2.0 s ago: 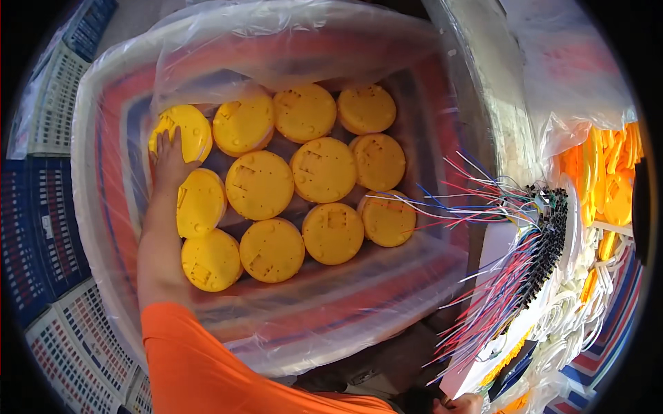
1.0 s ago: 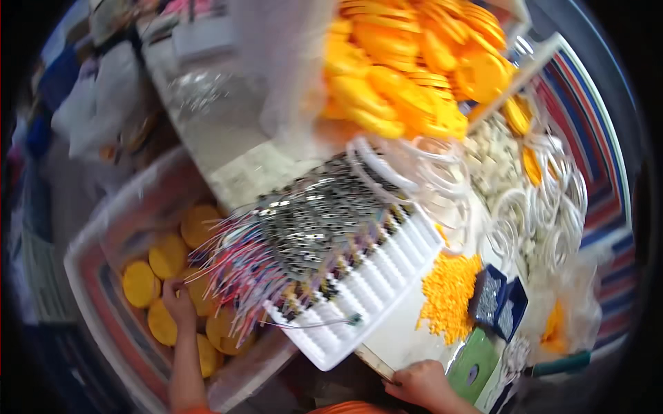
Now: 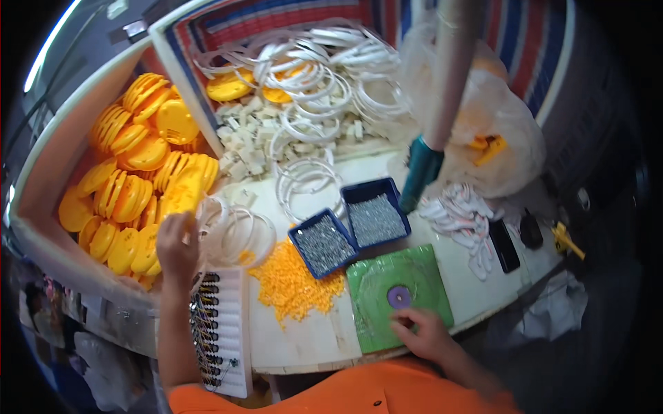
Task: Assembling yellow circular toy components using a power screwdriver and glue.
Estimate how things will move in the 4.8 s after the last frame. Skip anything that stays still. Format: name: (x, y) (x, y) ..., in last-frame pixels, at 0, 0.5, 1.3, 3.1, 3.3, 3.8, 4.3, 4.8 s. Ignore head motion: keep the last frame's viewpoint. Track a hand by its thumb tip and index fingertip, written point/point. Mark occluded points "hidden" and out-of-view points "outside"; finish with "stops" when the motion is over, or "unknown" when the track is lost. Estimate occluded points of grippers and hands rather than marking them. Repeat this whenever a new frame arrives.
yellow round toy base: (182, 197) (397, 320) (394, 304) stops
left hand: (194, 227)/(191, 222) (388, 355)/(394, 336) (248, 207)/(238, 193) (396, 322)/(390, 295) (394, 319)/(391, 295) (365, 229)/(363, 226) (365, 226)/(361, 222) (365, 280)/(367, 272)
right hand: (394, 329)/(394, 317) (411, 286)/(401, 281) (412, 272)/(411, 267) (388, 225)/(387, 217) (379, 222)/(381, 217) (402, 231)/(401, 230) (403, 288)/(399, 284) (402, 242)/(400, 236)

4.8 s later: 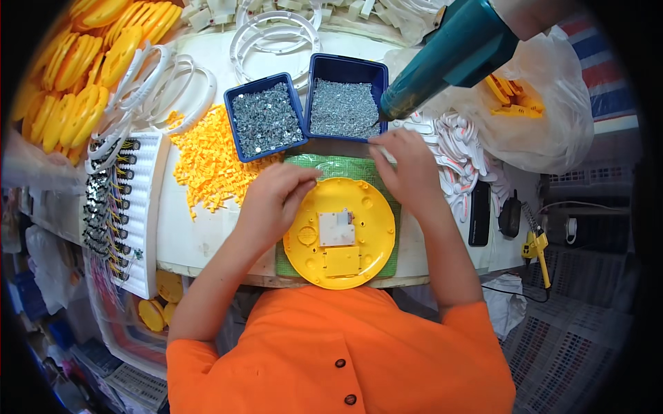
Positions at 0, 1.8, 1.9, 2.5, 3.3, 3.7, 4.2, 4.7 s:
teal power screwdriver: (451, 57) (445, 90) (446, 91) (441, 187) (424, 187) (422, 192) (443, 251) (454, 242)
left hand: (308, 184)/(315, 175) (337, 116)/(333, 113) (337, 116)/(333, 114) (326, 249)/(323, 242) unknown
right hand: (374, 154)/(374, 145) (453, 152)/(401, 88) (455, 159)/(400, 91) (457, 222)/(394, 159) (462, 207)/(373, 163) (454, 209)/(367, 170) (467, 274)/(389, 226) (472, 261)/(385, 204)

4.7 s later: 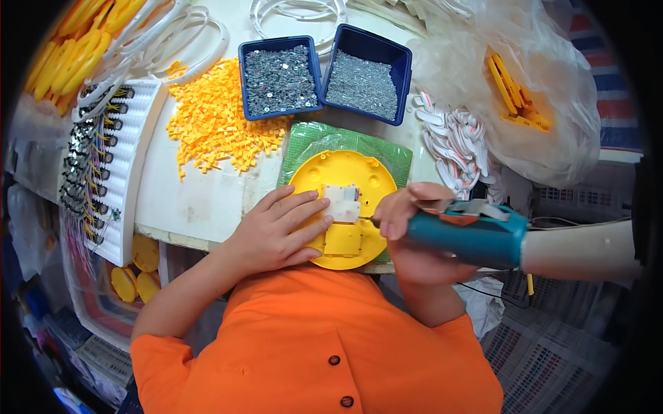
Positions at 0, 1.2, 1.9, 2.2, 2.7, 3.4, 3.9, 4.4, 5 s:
teal power screwdriver: (461, 234) (425, 237) (533, 157) stops
small black speaker with wires: hidden hidden hidden hidden hidden (109, 205) (107, 184) (312, 216) (311, 205)
left hand: (317, 255)/(327, 220) (320, 252)/(322, 217) (315, 251)/(321, 218) (312, 246)/(319, 216) (231, 197)/(229, 177) (106, 209)/(105, 217) (98, 199)/(101, 200) (294, 226)/(290, 225) (287, 164)/(285, 150)
right hand: (488, 252)/(408, 182) (438, 246)/(351, 206) (407, 192)/(391, 173) (364, 215)/(360, 196) (384, 199)/(375, 186) (380, 201)/(369, 193) (355, 215)/(343, 203) (319, 224)/(310, 202) (316, 212)/(318, 201)

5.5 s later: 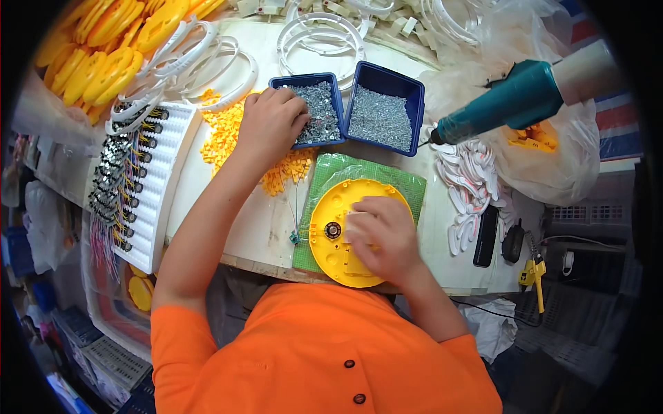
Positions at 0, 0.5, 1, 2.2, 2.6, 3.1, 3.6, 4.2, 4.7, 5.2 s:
teal power screwdriver: (499, 103) (485, 99) (441, 227) (428, 207) (412, 209) (471, 213) (451, 223) (447, 221) (438, 232) (431, 238)
left hand: (304, 118)/(300, 112) (324, 215)/(323, 208) (336, 242)/(333, 236) (336, 234)/(327, 221) (337, 234)/(327, 221) (316, 152)/(313, 140) (294, 113)/(291, 105) (296, 116)/(290, 113) (340, 243)/(337, 234) (338, 264)/(338, 224)
right hand: (356, 233)/(360, 219) (527, 130)/(453, 76) (470, 239)/(379, 193) (464, 228)/(375, 172) (441, 222)/(355, 183) (506, 237)/(411, 169) (485, 239)/(400, 189) (486, 238)/(394, 188) (478, 247)/(384, 193) (471, 259)/(380, 202)

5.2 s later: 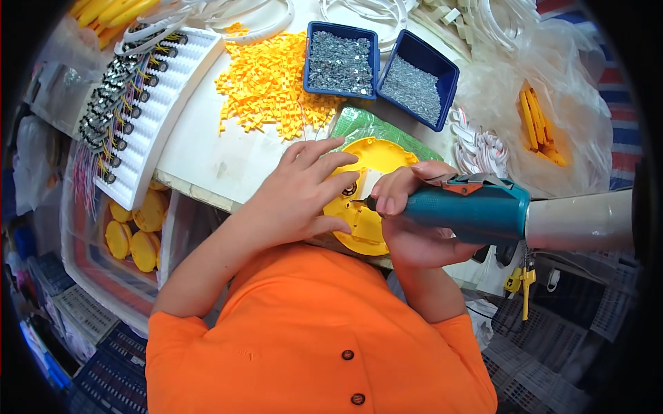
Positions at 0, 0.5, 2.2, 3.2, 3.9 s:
yellow round toy base: (373, 196) (371, 196) (378, 176) stops
teal power screwdriver: (460, 209) (450, 203) (511, 114) stops
small black speaker with wires: (348, 188) (347, 187) (351, 166) stops
yellow soldering gun: (527, 280) (527, 280) (527, 280) (444, 252) (406, 244)
left hand: (344, 227)/(352, 182) (339, 239)/(349, 185) (303, 142)/(306, 141) (324, 218)/(336, 219) (351, 190)/(353, 187)
right hand: (498, 237)/(419, 159) (489, 230)/(410, 155) (486, 280)/(493, 275) (465, 268)/(469, 249) (407, 270)/(426, 250)

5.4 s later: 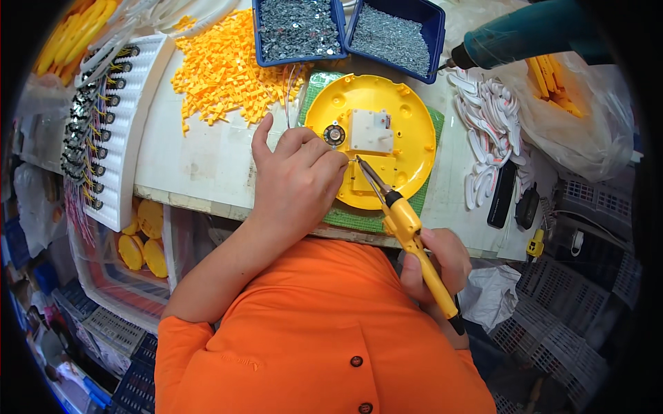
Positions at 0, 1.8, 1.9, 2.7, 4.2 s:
yellow soldering gun: (404, 223) (423, 223) (423, 224) (421, 243) (467, 182)
right hand: (405, 255)/(423, 232) (428, 262)/(453, 235) (429, 262)/(454, 235) (426, 271)/(445, 259) (459, 228)/(472, 192)

